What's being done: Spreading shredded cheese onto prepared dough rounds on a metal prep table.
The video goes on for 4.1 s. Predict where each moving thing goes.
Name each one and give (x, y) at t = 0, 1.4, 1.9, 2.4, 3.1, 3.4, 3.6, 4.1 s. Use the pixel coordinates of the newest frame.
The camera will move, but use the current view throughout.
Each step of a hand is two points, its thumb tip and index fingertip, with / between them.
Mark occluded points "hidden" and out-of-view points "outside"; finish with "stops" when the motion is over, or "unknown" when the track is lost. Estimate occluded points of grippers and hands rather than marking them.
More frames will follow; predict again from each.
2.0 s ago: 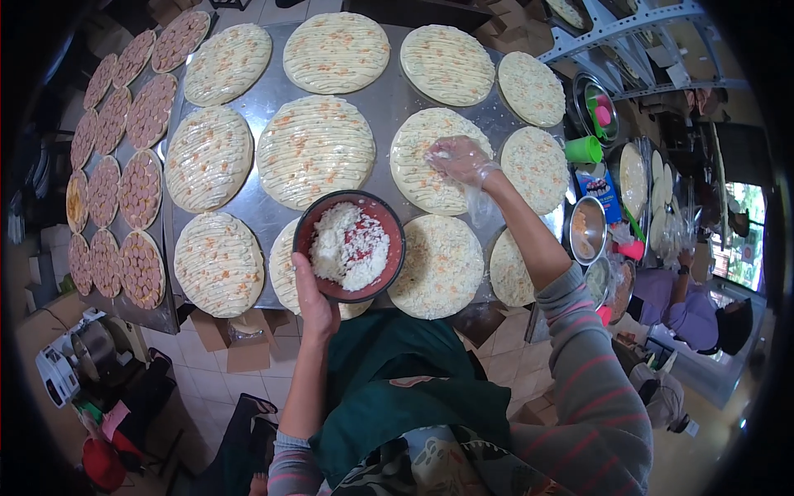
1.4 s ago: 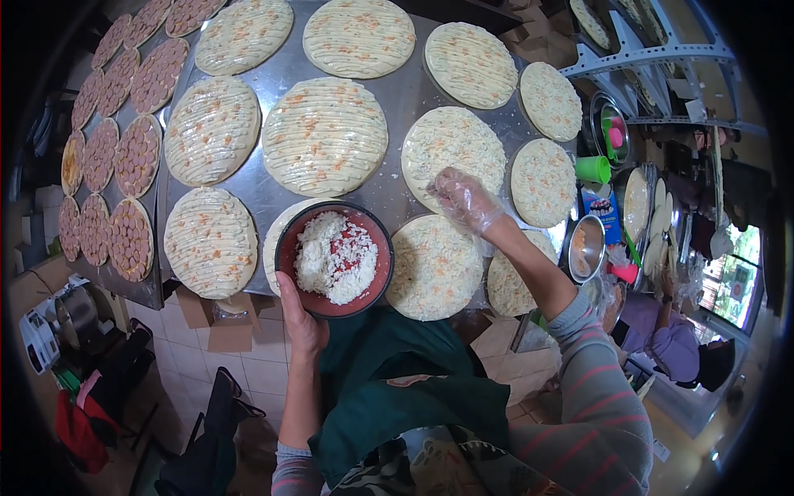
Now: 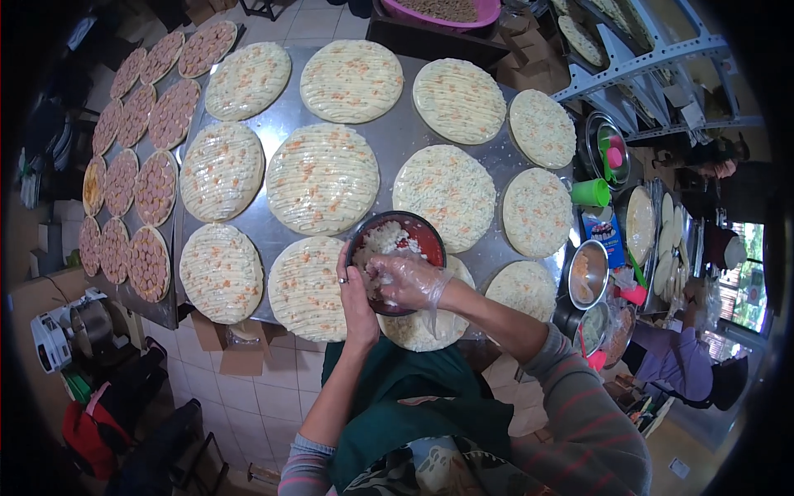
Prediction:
red and black bowl of shredded cheese: (395, 260) (366, 278) (347, 279) (365, 269) (387, 296) (385, 291) (374, 296) (369, 292)
left hand: (347, 268)/(355, 246) (312, 291)/(331, 264) (295, 290)/(314, 262) (316, 270)/(325, 243) (338, 288)/(344, 264) (335, 283)/(341, 261) (328, 285)/(340, 266) (324, 275)/(336, 256)
right hand: (380, 288)/(371, 265) (434, 169)/(427, 165) (457, 156)/(454, 153) (364, 288)/(355, 262) (368, 323)/(385, 305) (355, 326)/(361, 306) (354, 338)/(357, 317) (349, 342)/(346, 319)

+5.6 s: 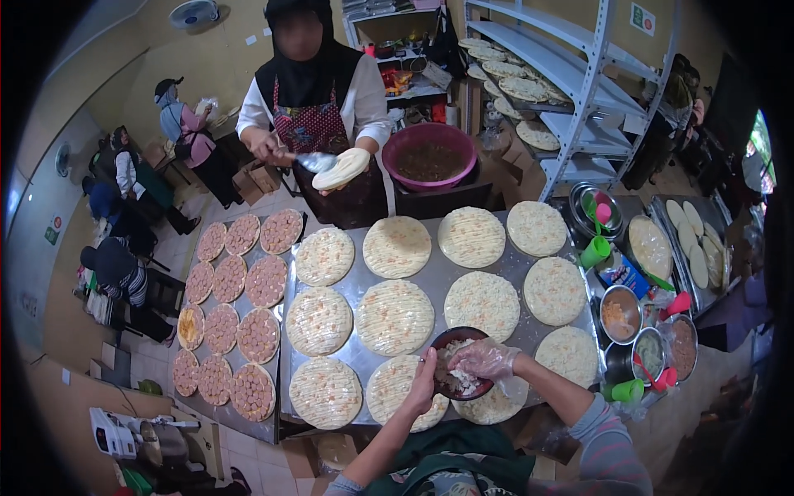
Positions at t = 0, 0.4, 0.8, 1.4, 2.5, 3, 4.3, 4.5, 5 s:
red and black bowl of shredded cheese: (462, 363) (460, 364) (460, 365) hidden (460, 370) (460, 369) (462, 344) (464, 335) (481, 309)
right hand: (458, 368)/(449, 365) (466, 381)/(462, 380) (452, 395)/(451, 385) (448, 398)/(441, 388) (448, 403)/(444, 392) (452, 390)/(453, 380) (454, 356)/(452, 353) (456, 340)/(453, 341) (467, 298)/(461, 303)

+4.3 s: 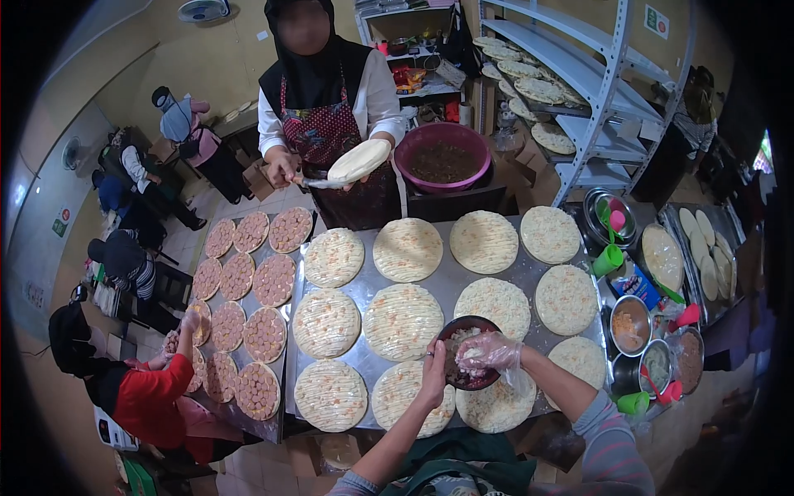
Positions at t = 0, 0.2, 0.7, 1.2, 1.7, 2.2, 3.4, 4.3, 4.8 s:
red and black bowl of shredded cheese: (470, 352) (473, 343) (491, 317) (458, 333) (453, 343) (448, 352) hidden hidden hidden
left hand: (438, 343)/(446, 337) (441, 333)/(448, 329) (454, 308)/(465, 305) (420, 332)/(436, 324) unknown
right hand: (461, 364)/(460, 362) (465, 349)/(461, 350) (477, 307)/(471, 311) (482, 238)/(479, 237) (489, 235)/(485, 235) (477, 223)/(473, 223) (463, 230)/(460, 231) (467, 221)/(463, 222) (483, 216)/(481, 218)

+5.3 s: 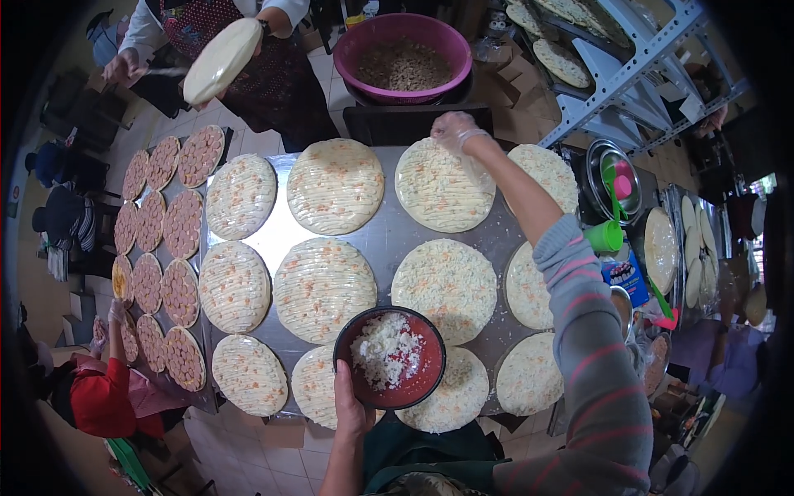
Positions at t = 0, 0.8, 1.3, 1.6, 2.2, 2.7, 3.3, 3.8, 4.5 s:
red and black bowl of shredded cheese: hidden (395, 296) (412, 290) (417, 290) (417, 297) (415, 299) (420, 295) stops
right hand: (441, 137)/(437, 135) (464, 167)/(459, 163) (412, 281)/(399, 255) (433, 290)/(413, 268) (416, 286)/(401, 266) (419, 304)/(404, 295) (444, 292)/(430, 274) (458, 305)/(433, 286) (455, 332)/(439, 303)

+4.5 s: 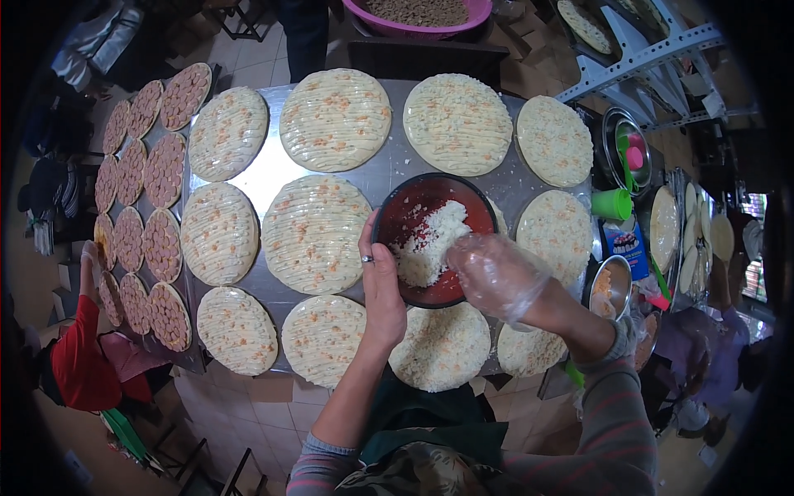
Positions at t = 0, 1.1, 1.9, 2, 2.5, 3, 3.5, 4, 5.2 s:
red and black bowl of shredded cheese: (434, 239) (456, 199) (378, 280) (382, 284) (379, 291) (377, 298) (380, 302) (377, 303) (372, 297)
left hand: (372, 245)/(382, 217) (420, 189)/(413, 173) (313, 292)/(339, 266) (315, 297)/(339, 270) unknown
right hand: (471, 286)/(455, 251) (443, 215)/(430, 209) (496, 105)/(494, 105) (495, 103)/(494, 102) (476, 125)/(469, 130) (494, 139)/(492, 137) (464, 155)/(461, 152) (447, 147)/(443, 145) (431, 106)/(424, 102)

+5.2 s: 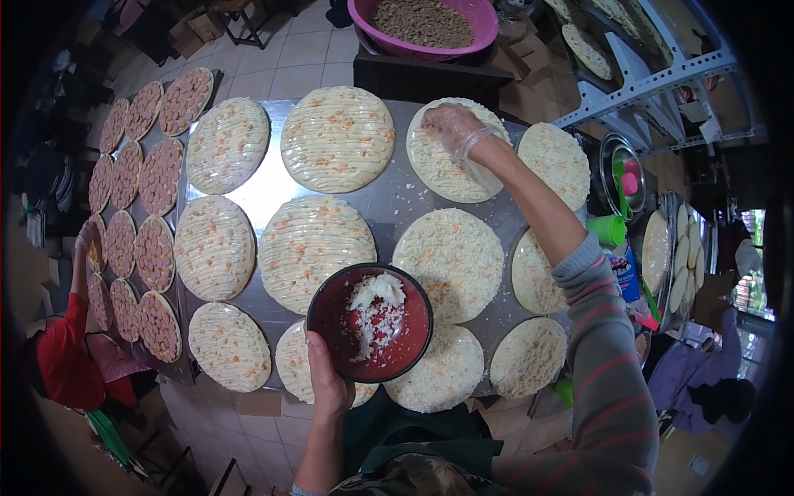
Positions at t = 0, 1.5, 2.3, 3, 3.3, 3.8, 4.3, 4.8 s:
red and black bowl of shredded cheese: (370, 322) (396, 255) (374, 298) (372, 293) (384, 272) (425, 246) (431, 254) (429, 256)
left hand: (304, 334)/(329, 304) (334, 266)/(357, 242) (305, 315)/(330, 284) (305, 308)/(329, 278) (316, 285)/(340, 258) (367, 248)/(382, 224) (377, 254)/(385, 228) (370, 261)/(381, 235)
right hand: (433, 130)/(426, 126) (447, 151)/(443, 149) (442, 115)/(436, 115) (461, 102)/(457, 101) (485, 136)/(475, 136) (446, 247)/(428, 223) (471, 263)/(455, 240) (457, 247)/(422, 224)

